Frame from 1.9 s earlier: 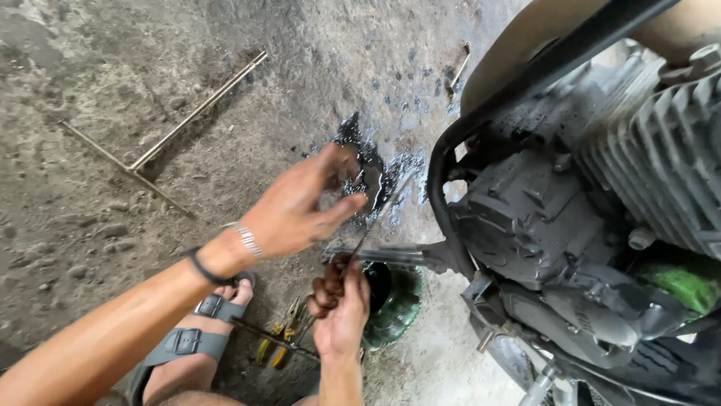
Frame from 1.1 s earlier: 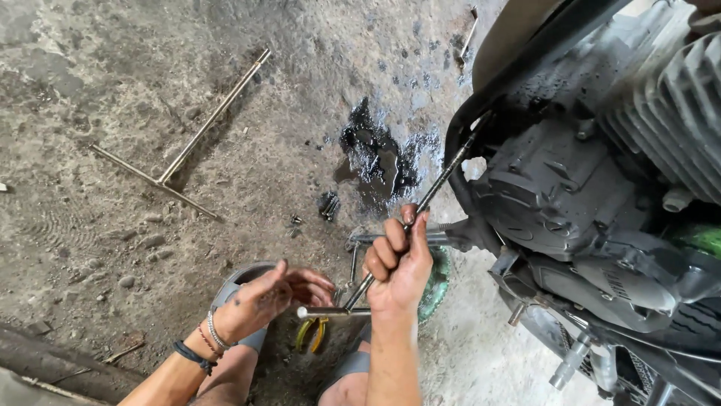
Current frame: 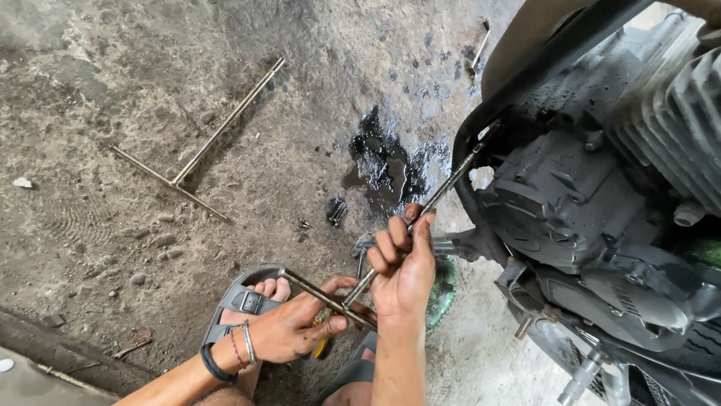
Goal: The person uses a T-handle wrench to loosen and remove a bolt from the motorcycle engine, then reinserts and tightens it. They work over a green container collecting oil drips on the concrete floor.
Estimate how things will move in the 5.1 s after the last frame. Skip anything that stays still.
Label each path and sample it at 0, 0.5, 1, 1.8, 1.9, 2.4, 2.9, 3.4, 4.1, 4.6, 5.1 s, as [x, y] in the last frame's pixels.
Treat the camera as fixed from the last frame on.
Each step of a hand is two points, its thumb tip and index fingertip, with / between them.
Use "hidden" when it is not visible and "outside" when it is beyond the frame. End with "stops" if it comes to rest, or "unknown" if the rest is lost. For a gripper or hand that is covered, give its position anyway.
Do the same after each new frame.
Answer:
steel T-handle socket wrench: [410, 228] [416, 232] [407, 228] [418, 227] [417, 228] [414, 227] [413, 224] [422, 233] [421, 225] [424, 221] [418, 219]
left hand: [345, 321]/[361, 286] [347, 317]/[382, 314] [354, 352]/[363, 343] [363, 286]/[369, 284] [372, 281]/[360, 296] [394, 262]/[389, 258] [393, 262]/[388, 261] [403, 285]/[389, 271] [404, 263]/[399, 264] [407, 258]/[397, 263] [407, 254]/[400, 260]
right hand: [427, 215]/[408, 217] [435, 217]/[407, 211] [404, 226]/[388, 226] [422, 214]/[415, 216] [427, 211]/[415, 214] [426, 207]/[417, 198] [432, 197]/[421, 188] [440, 197]/[421, 196] [448, 190]/[425, 180] [449, 188]/[435, 183] [435, 186]/[428, 195]

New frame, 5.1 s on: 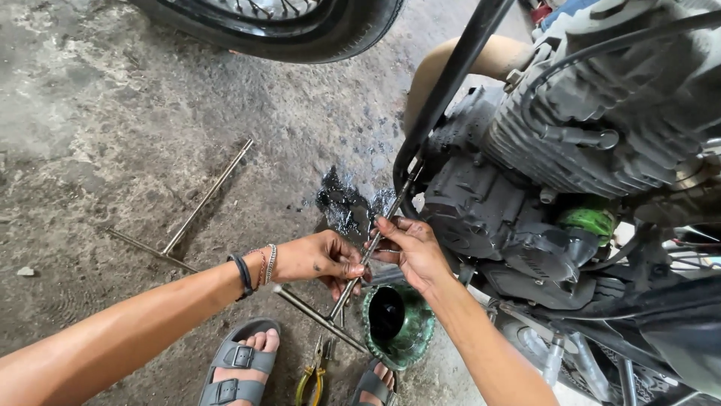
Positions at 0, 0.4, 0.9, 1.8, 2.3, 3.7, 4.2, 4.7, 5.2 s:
left hand: [366, 273]/[362, 281] [361, 266]/[361, 273] [358, 273]/[360, 281] [370, 290]/[349, 285] [363, 281]/[345, 285] [353, 283]/[360, 286] [354, 284]/[348, 286] [354, 274]/[349, 276] [361, 271]/[364, 281]
right hand: [381, 219]/[378, 228] [388, 218]/[373, 216] [376, 226]/[369, 222] [401, 308]/[349, 314] [343, 352]/[330, 344] [375, 234]/[365, 234] [369, 230]/[370, 230] [378, 229]/[365, 216] [384, 219]/[378, 225]

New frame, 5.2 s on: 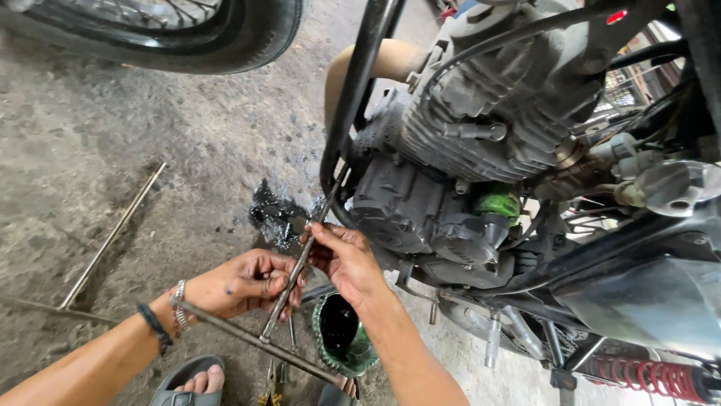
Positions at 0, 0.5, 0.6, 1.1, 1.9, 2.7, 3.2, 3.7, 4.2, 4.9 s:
left hand: [291, 282]/[298, 290] [296, 277]/[305, 286] [296, 291]/[304, 290] [296, 287]/[308, 280] [292, 282]/[296, 293] [297, 281]/[302, 290] [293, 276]/[297, 288] [284, 278]/[289, 281] [299, 274]/[296, 283] [308, 269]/[304, 274]
right hand: [312, 224]/[307, 231] [316, 223]/[309, 223] [313, 230]/[304, 225] [309, 229]/[306, 232] [311, 231]/[302, 226] [315, 228]/[307, 224] [315, 226]/[306, 222] [312, 222]/[306, 228] [306, 221]/[303, 231] [314, 216]/[303, 216]

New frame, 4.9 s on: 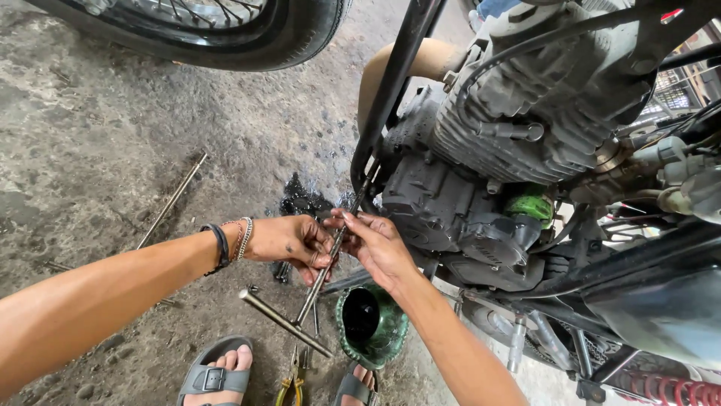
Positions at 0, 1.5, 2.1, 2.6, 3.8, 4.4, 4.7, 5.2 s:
steel T-handle socket wrench: [335, 247] [326, 241] [317, 254] [350, 251] [335, 248] [342, 247] [340, 251] [330, 249]
left hand: [335, 265]/[331, 269] [314, 276]/[294, 290] [283, 343]/[307, 315] [275, 353]/[286, 309] [338, 384]/[344, 341] [295, 337]/[335, 348] [311, 339]/[330, 340] [316, 347]/[295, 336]
right hand: [343, 214]/[332, 213] [345, 212]/[337, 213] [344, 215]/[335, 211] [363, 216]/[360, 208] [355, 207]/[354, 204] [361, 203]/[359, 204] [356, 209]/[359, 204] [351, 207]/[357, 200]

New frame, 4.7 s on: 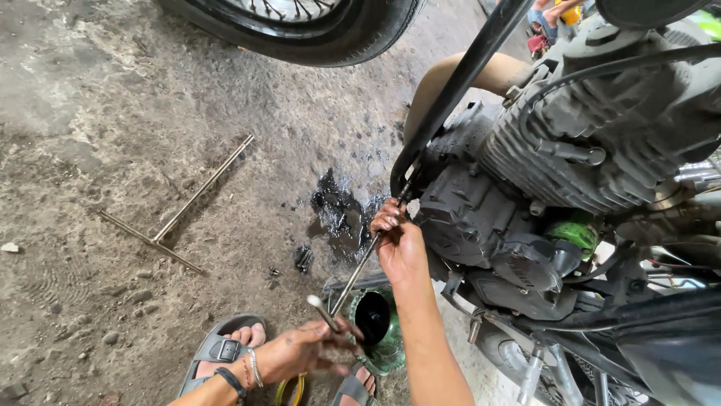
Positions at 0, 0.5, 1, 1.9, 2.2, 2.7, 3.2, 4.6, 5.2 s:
left hand: [331, 326]/[348, 332] [342, 330]/[324, 316] [355, 338]/[370, 329] [295, 304]/[291, 312] [326, 299]/[337, 286] [333, 372]/[334, 358] [349, 326]/[349, 344] [327, 324]/[325, 336] [331, 322]/[296, 316]
right hand: [391, 209]/[395, 204] [386, 207]/[394, 200] [384, 223]/[372, 219] [393, 217]/[393, 222] [394, 207]/[394, 212] [386, 210]/[390, 214] [395, 204]/[394, 212] [403, 196]/[393, 208] [397, 202]/[381, 220]

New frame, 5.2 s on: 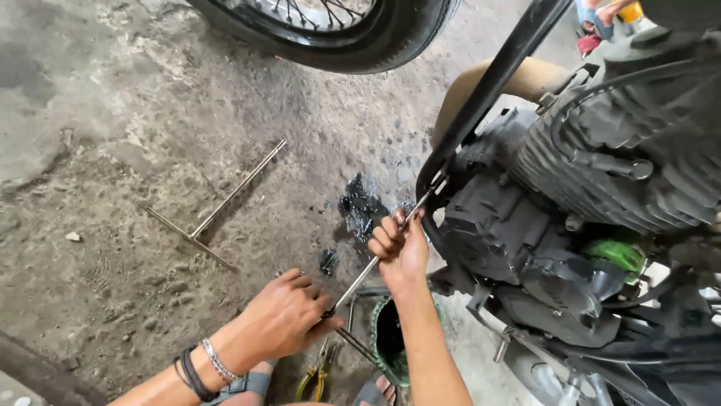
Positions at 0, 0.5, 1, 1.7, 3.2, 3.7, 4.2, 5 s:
steel T-handle socket wrench: [383, 250] [386, 253] [388, 256] [387, 252] [386, 250] [384, 244] [388, 249] [302, 293]
left hand: [346, 326]/[312, 317] [341, 324]/[316, 330] [345, 330]/[321, 333] [344, 326]/[313, 327] [327, 322]/[311, 310] [305, 312]/[296, 317] [320, 318]/[300, 323] [184, 385]/[172, 339]
right hand: [419, 207]/[401, 225] [419, 208]/[407, 217] [420, 209]/[407, 222] [419, 206]/[407, 218] [321, 321]/[325, 310] [310, 320]/[326, 283] [324, 331]/[345, 304] [312, 300]/[306, 309]

